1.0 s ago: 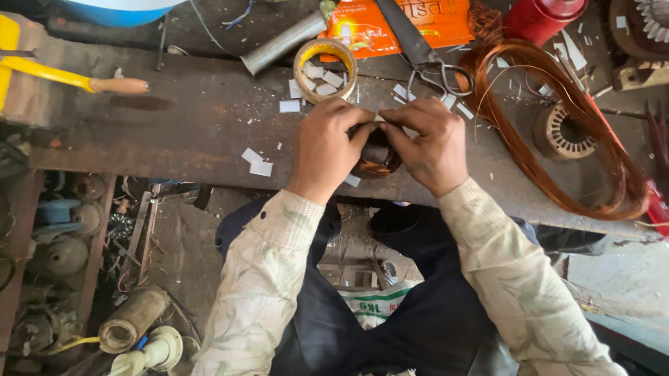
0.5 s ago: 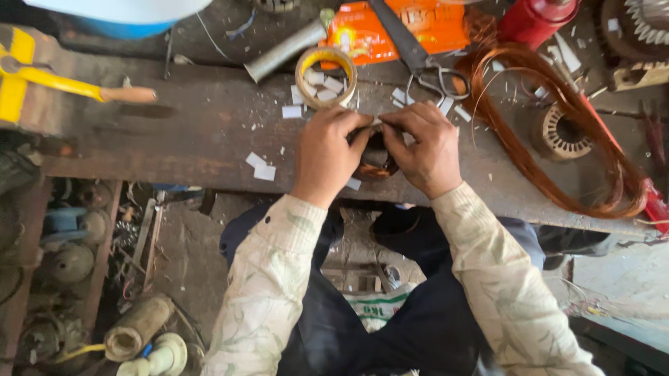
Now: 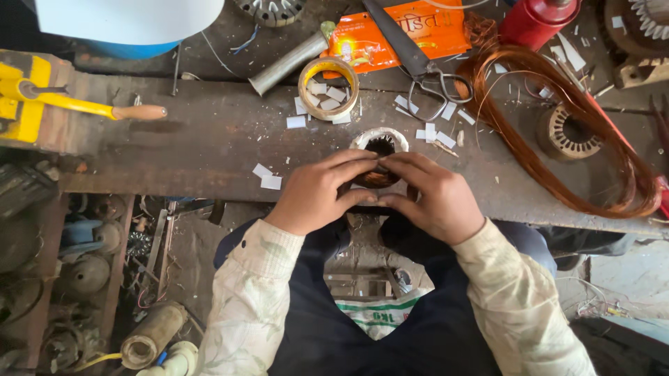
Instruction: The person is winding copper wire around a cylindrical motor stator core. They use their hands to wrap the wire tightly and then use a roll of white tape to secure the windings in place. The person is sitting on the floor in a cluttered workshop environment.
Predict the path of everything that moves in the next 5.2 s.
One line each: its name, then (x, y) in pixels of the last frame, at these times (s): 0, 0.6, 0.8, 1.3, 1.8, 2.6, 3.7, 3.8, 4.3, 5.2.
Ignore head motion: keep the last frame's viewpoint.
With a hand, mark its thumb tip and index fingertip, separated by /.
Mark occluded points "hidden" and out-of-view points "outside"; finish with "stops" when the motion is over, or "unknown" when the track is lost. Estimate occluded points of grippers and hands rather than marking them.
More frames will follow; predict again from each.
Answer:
roll of white masking tape: (328, 88) (328, 88) (328, 88) (328, 88) (328, 88) (328, 88) (328, 88) (328, 88) (325, 92) (418, 79)
left hand: (370, 195)/(372, 163) (366, 181)/(368, 169) (368, 186)/(365, 169) (358, 173)/(350, 149) (359, 147)/(355, 134) (376, 147)/(364, 143) (365, 144)/(368, 128) (368, 144)/(372, 128) (333, 120)/(323, 97) (392, 130)/(394, 107)
right hand: (386, 199)/(387, 159) (388, 184)/(387, 168) (385, 191)/(386, 171) (388, 186)/(392, 152) (380, 149)/(367, 127) (382, 148)/(382, 131) (385, 145)/(391, 117) (388, 145)/(392, 116) (465, 100)/(456, 91) (435, 127)/(430, 88)

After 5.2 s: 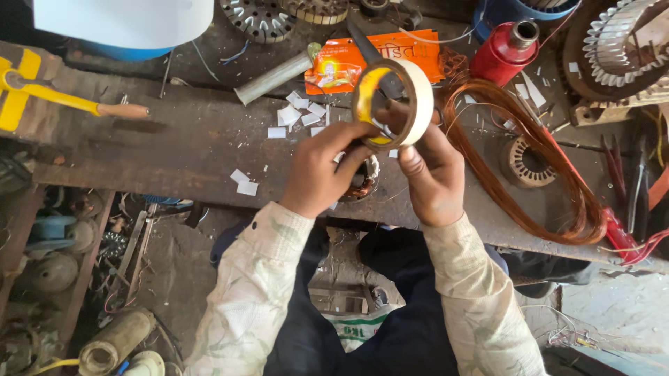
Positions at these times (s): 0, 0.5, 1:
roll of white masking tape: (392, 103) (402, 114) (397, 116)
left hand: (369, 148)/(371, 126) (365, 116)/(361, 85) (307, 107)/(298, 85)
right hand: (405, 147)/(403, 112) (400, 164)/(392, 141) (399, 147)/(397, 125)

